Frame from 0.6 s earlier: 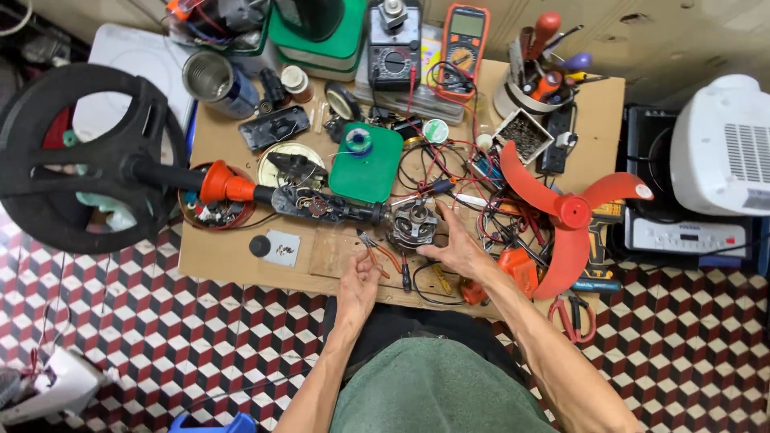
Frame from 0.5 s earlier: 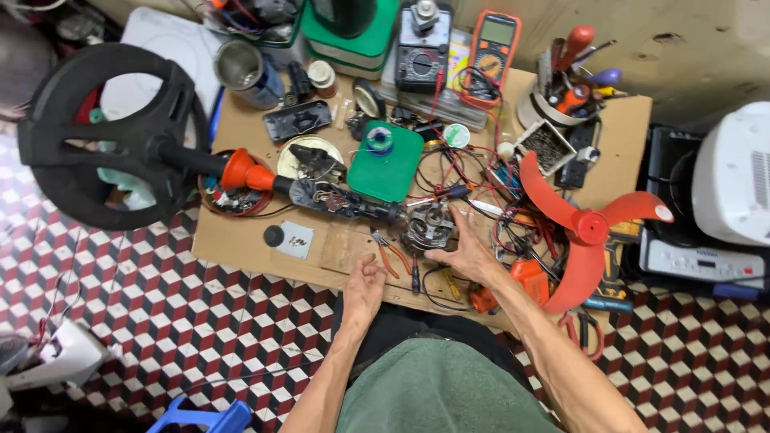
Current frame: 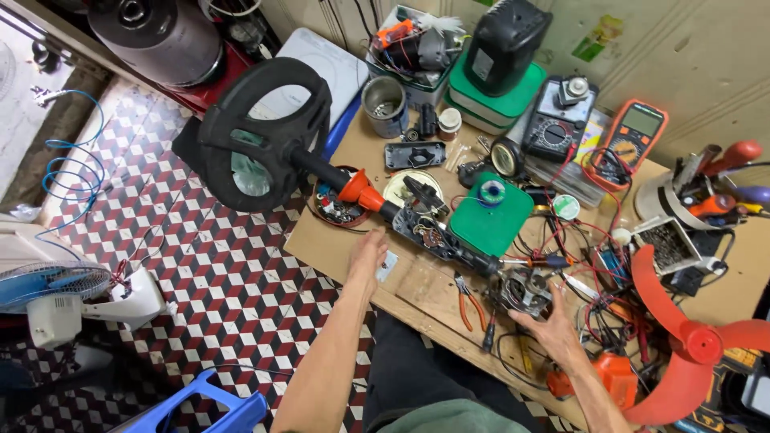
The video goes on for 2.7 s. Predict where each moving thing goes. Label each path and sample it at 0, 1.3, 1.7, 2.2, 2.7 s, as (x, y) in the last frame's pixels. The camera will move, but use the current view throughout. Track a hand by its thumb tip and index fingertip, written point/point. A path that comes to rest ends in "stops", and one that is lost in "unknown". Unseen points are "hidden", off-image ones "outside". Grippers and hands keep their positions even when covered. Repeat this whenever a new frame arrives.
left hand: (383, 230)/(381, 233) (396, 211)/(390, 224) (390, 220)/(389, 226) (369, 215)/(366, 221) (348, 185)/(349, 207)
right hand: (510, 315)/(547, 281) (525, 302)/(538, 294) (531, 298)/(533, 299) (532, 300)/(530, 302) (528, 296)/(527, 303)

